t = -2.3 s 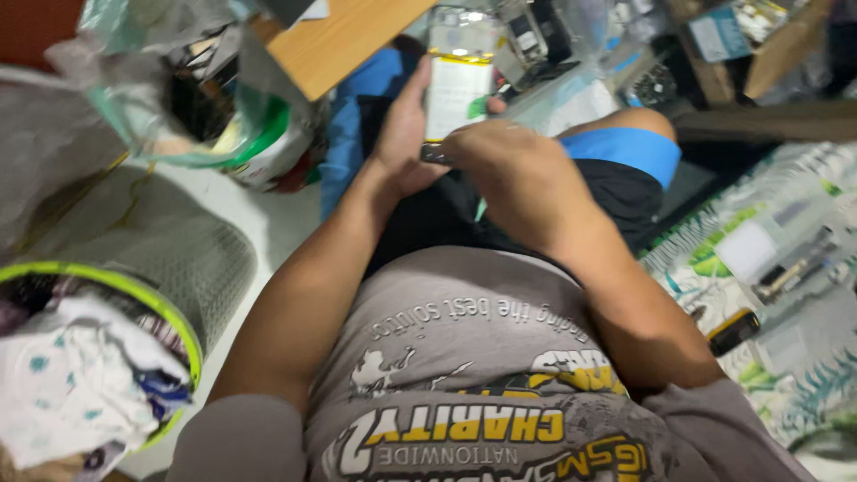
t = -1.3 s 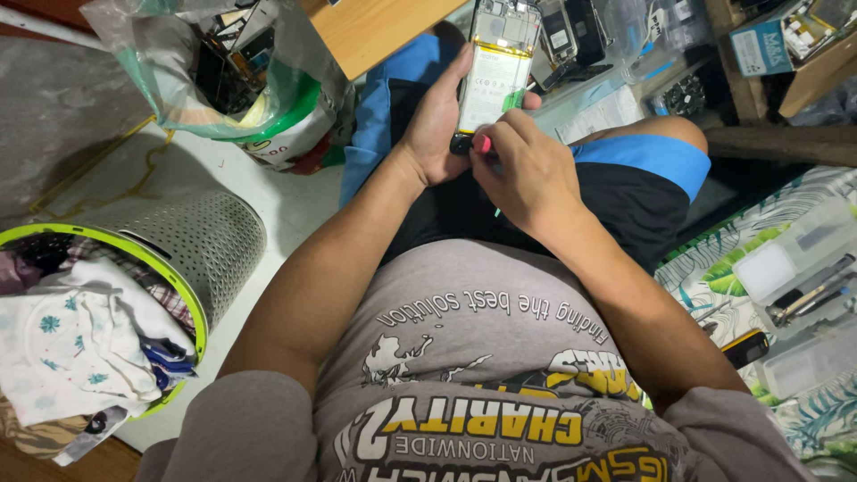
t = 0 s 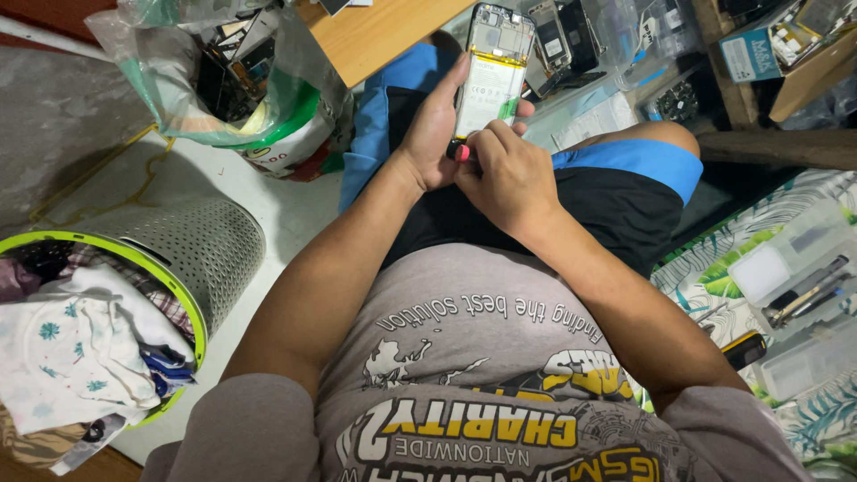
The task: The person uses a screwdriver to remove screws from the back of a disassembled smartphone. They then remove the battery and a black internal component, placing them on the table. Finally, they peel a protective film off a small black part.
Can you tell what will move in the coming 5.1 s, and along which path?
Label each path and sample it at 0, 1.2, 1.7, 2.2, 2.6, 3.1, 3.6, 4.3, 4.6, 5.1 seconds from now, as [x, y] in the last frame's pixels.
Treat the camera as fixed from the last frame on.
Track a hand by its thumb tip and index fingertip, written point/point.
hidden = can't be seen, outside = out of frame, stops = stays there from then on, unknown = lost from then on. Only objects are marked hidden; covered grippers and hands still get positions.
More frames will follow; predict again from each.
silver screwdriver with red cap: [462, 153] [476, 123] [474, 132] [472, 141] [470, 147] [460, 144] [484, 146] [525, 155] [585, 162] [580, 139]
small black phone speaker cover: [453, 149] [457, 149] [473, 156] [477, 152] [456, 150] [459, 149] [462, 149] [477, 151] stops
right hand: [467, 159]/[474, 150] [477, 129]/[487, 118] unknown

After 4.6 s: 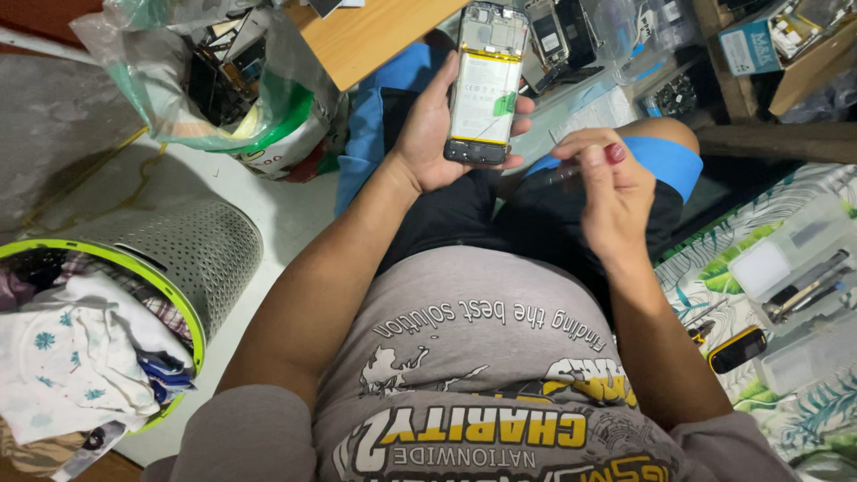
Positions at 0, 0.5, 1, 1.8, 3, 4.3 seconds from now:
opened smartphone with white battery: [487, 84] [488, 85] [488, 85] [488, 89] [492, 94] [493, 103]
silver screwdriver with red cap: [583, 165] [577, 142] [556, 152] [570, 135] [552, 129] [558, 122]
left hand: [448, 54]/[516, 72] [448, 54]/[517, 70] [449, 56]/[516, 75] [451, 56]/[518, 79] [461, 59]/[520, 81] [463, 70]/[520, 92]
right hand: [585, 147]/[560, 158] [569, 140]/[573, 131] [543, 153]/[549, 145] [565, 131]/[556, 129] [549, 122]/[530, 125] [546, 123]/[539, 128]

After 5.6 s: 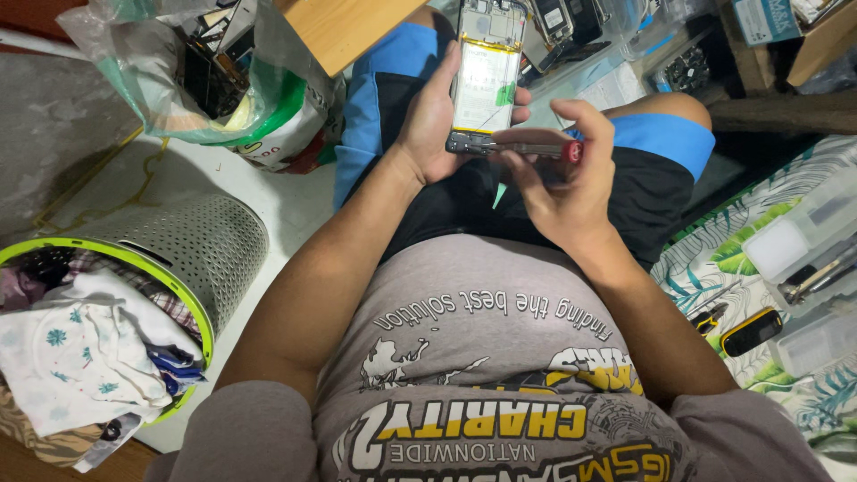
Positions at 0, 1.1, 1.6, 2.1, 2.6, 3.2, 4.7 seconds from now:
silver screwdriver with red cap: [530, 149] [610, 44] [574, 82] [542, 116] [514, 145] [511, 143] [489, 150]
right hand: [508, 156]/[556, 109] [572, 38]/[626, 32] unknown

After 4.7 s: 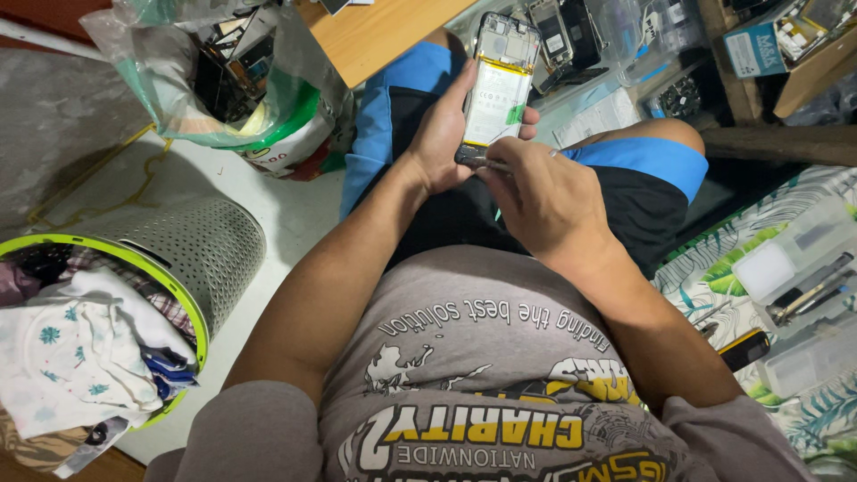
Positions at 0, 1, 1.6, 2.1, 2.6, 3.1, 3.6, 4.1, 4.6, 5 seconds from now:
silver screwdriver with red cap: [501, 165] hidden hidden [658, 23] [557, 130] [551, 133] [548, 133] [532, 135] [574, 118] [492, 161]

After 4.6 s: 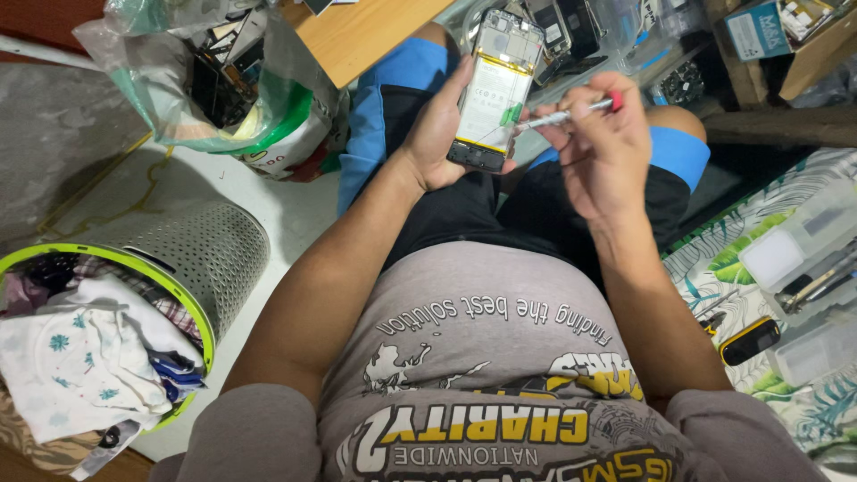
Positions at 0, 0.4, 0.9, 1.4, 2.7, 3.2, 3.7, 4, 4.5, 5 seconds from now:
silver screwdriver with red cap: [568, 114] [486, 161] [486, 155] [582, 131] [587, 92] [582, 51] [576, 1] [499, 150] [485, 157] [492, 148]
small black phone speaker cover: [475, 157] [466, 155] [468, 156] [532, 131] [517, 87] hidden hidden hidden hidden hidden
right hand: [578, 106]/[593, 84] [461, 176]/[472, 144] [462, 171]/[472, 145] [553, 115]/[554, 97] [551, 81]/[561, 81] unknown

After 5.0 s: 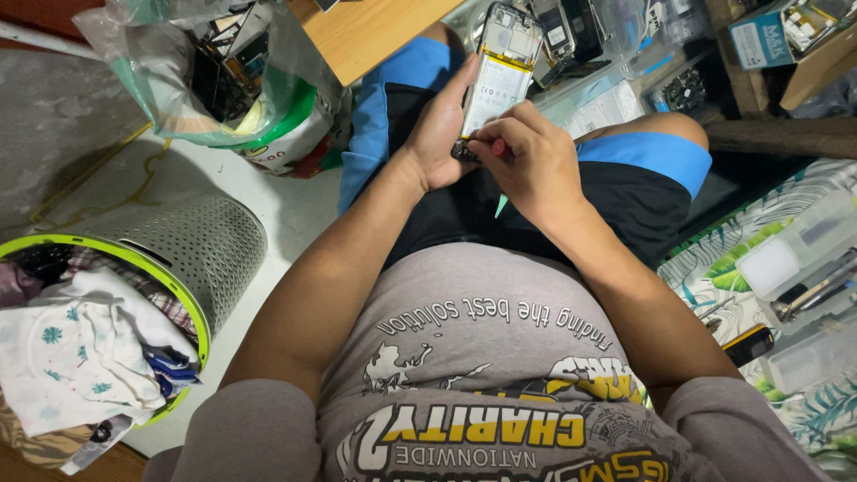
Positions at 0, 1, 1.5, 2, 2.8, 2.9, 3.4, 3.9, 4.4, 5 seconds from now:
silver screwdriver with red cap: [499, 147] [491, 155] [519, 164] [520, 161] [518, 153] [518, 157] [517, 158] [518, 163] [511, 182] hidden
right hand: [473, 149]/[484, 136] [473, 137]/[484, 132] [496, 167]/[503, 150] [485, 166]/[501, 151] [485, 168]/[497, 155] [485, 169]/[497, 156] [486, 171]/[497, 157] [487, 171]/[499, 151] [488, 168]/[499, 152] [498, 172]/[500, 146]

